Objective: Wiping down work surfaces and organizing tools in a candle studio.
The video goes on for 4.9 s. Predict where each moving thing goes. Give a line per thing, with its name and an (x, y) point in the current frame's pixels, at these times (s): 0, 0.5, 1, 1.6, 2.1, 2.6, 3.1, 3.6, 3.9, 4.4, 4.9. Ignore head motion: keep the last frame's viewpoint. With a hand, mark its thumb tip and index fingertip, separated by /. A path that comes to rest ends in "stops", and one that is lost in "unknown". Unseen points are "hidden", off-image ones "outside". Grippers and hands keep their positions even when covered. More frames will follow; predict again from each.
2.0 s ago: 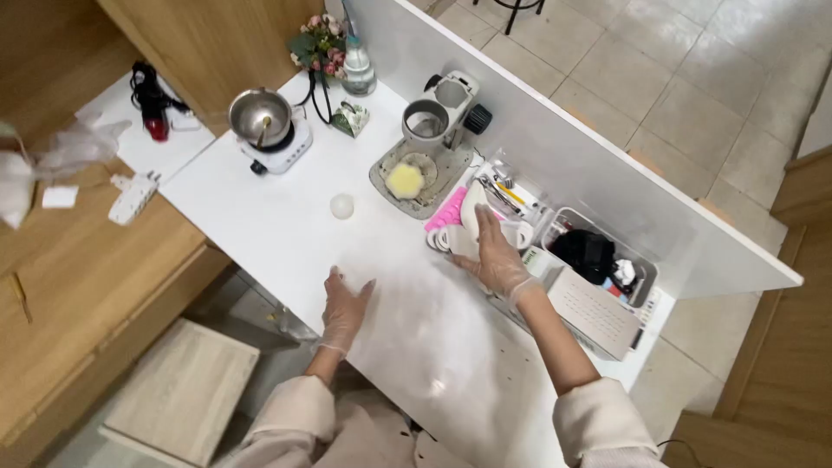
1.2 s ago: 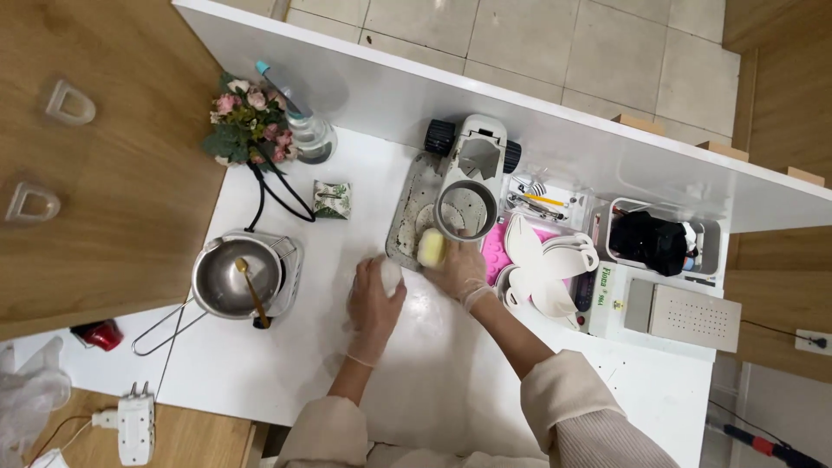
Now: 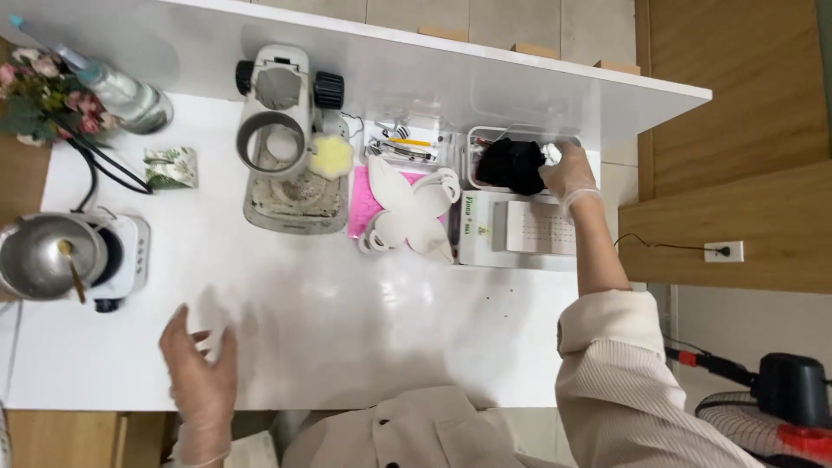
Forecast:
crumpled white tissue: (551, 153) (544, 153) (549, 145) (557, 149) (619, 211) (435, 412) outside outside (374, 427) (617, 322) (544, 284)
left hand: (231, 334)/(183, 309) outside unknown
right hand: (545, 168)/(555, 143) (533, 161)/(544, 144) (531, 154)/(536, 149) (541, 150)/(541, 148) (591, 213)/(575, 209) (448, 378)/(440, 370) outside (347, 466)/(359, 448) (377, 430)/(382, 415) (626, 321)/(628, 319) (538, 281)/(540, 279)

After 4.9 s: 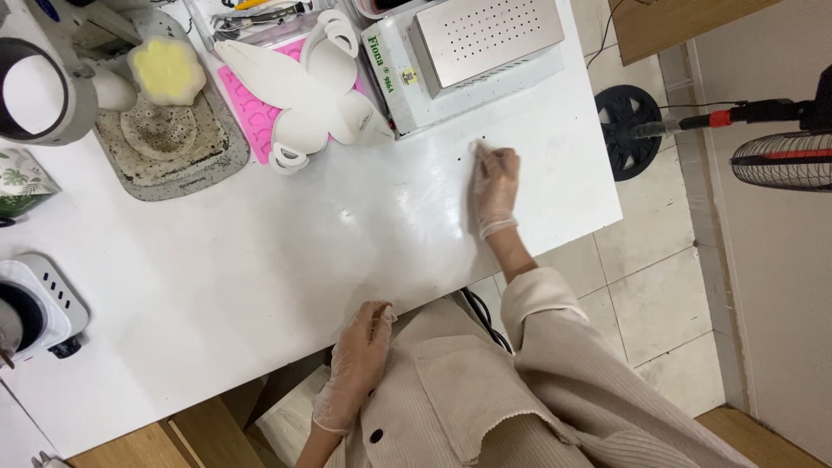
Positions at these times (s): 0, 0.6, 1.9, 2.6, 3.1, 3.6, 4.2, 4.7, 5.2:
crumpled white tissue: (484, 153) (565, 138) (353, 326) (342, 406) (342, 466) (342, 418) (324, 384) (317, 389) (317, 383)
left hand: (383, 316)/(385, 304) (320, 375)/(321, 361) (328, 351)/(351, 341) (331, 367)/(353, 359) (309, 459)/(329, 440) (343, 458)/(360, 434) (353, 428)/(363, 405) (322, 382)/(310, 376) (300, 378)/(291, 385)
right hand: (481, 154)/(483, 151) (569, 135)/(573, 135) (354, 328)/(351, 321) (353, 403)/(335, 399) (348, 464)/(332, 465) (346, 414)/(326, 415) (328, 381)/(313, 377) (320, 390)/(304, 385) (318, 381)/(304, 379)

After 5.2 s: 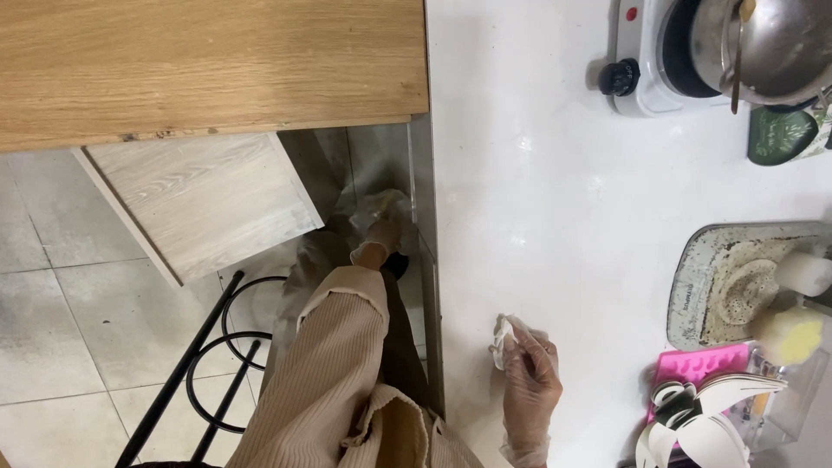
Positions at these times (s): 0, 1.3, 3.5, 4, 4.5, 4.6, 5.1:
crumpled white tissue: (504, 341) (631, 426) (565, 311) (790, 180) (623, 197) (589, 228) (640, 263)
left hand: (404, 236)/(392, 220) (376, 337)/(387, 331) unknown
right hand: (508, 344)/(513, 326) (631, 435)/(643, 419) (567, 334)/(585, 320) (785, 191)/(808, 173) (610, 210)/(626, 186) (601, 237)/(612, 214) (630, 269)/(643, 262)

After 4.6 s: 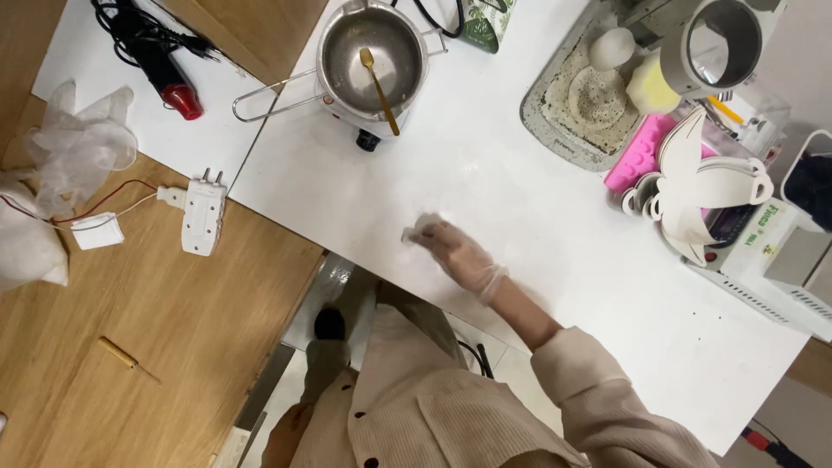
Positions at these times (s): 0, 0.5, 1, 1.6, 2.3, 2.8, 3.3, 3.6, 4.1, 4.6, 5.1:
crumpled white tissue: (416, 234) (456, 209) (552, 272) (410, 276) (385, 267) (540, 192) (376, 228) (491, 100) (331, 260) (316, 204) (266, 275)
left hand: (311, 412)/(308, 406) (350, 275)/(393, 296) (368, 233)/(418, 283) (375, 222)/(398, 244) (365, 233)/(391, 233) (346, 239)/(389, 288) (314, 241)/(372, 283) (310, 259)/(371, 293) (297, 273)/(354, 299) (284, 276)/(335, 297) (264, 294)/(327, 286)
right hand: (426, 229)/(415, 218) (457, 217)/(456, 208) (551, 274)/(554, 271) (421, 289)/(427, 277) (404, 271)/(403, 258) (536, 194)/(541, 191) (398, 231)/(387, 222) (495, 101)/(495, 96) (342, 263)/(327, 252) (324, 215)/(317, 203) (283, 262)/(252, 260)

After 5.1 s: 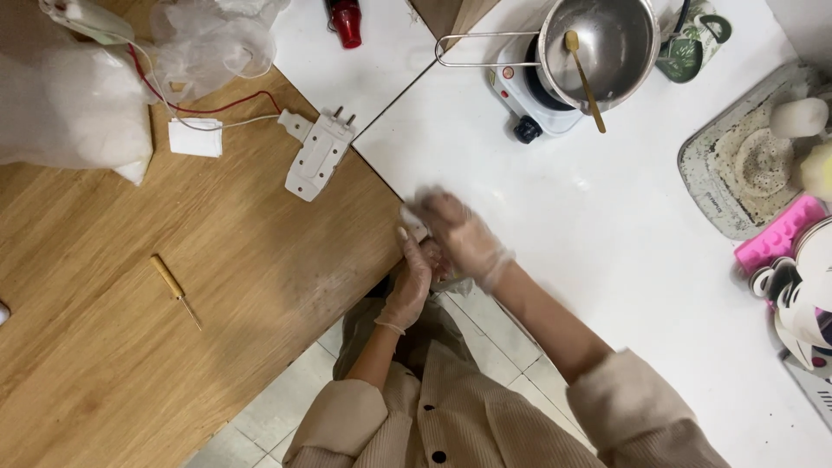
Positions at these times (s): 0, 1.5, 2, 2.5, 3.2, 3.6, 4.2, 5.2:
crumpled white tissue: (413, 214) (462, 264) (630, 316) (703, 226) (645, 124) (544, 248) (517, 278) hidden
white multi-socket adapter: (320, 156) (320, 156) (320, 156) (320, 156) (320, 156) (320, 156) (335, 169) outside
left hand: (401, 233)/(452, 250) (389, 247)/(445, 257) (534, 64)/(584, 111) outside/(566, 6) (539, 156)/(549, 126) (257, 305)/(272, 293) (356, 199)/(310, 167) outside
right hand: (435, 208)/(407, 193) (470, 268)/(467, 255) (634, 319)/(632, 302) (693, 228)/(693, 204) (651, 127)/(655, 100) (553, 255)/(556, 243) (476, 342)/(482, 301) (547, 224)/(531, 197)

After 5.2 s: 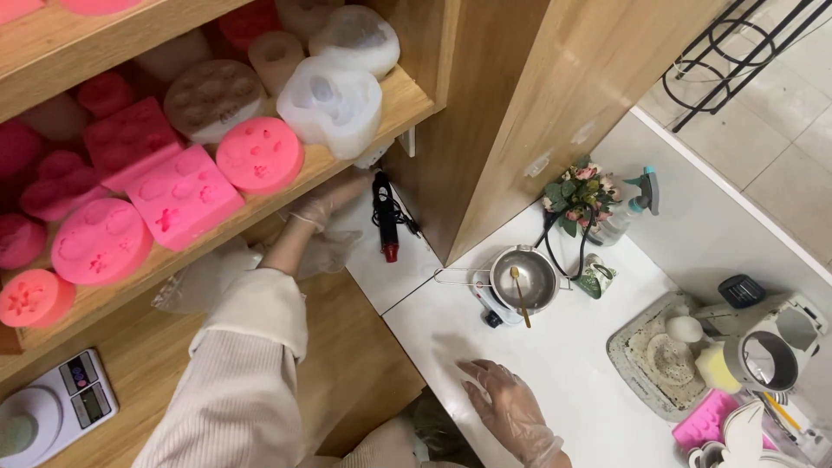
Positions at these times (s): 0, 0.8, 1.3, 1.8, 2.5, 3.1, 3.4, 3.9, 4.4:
crumpled white tissue: hidden hidden hidden hidden hidden hidden (491, 394) (504, 408) (511, 412)
left hand: (374, 173)/(364, 155) (369, 180)/(367, 173) (368, 180)/(369, 174) (392, 178)/(393, 175) (371, 170)/(365, 158) (332, 209)/(298, 195) (325, 185)/(318, 183) (297, 182)/(292, 178) (293, 206)/(288, 188)
right hand: (467, 386)/(461, 364) (491, 389)/(481, 366) (473, 389)/(465, 370) (476, 395)/(468, 377) (486, 407)/(481, 387) (495, 410)/(487, 388) (497, 412)/(489, 389) (501, 413)/(495, 394) (507, 417)/(501, 398)

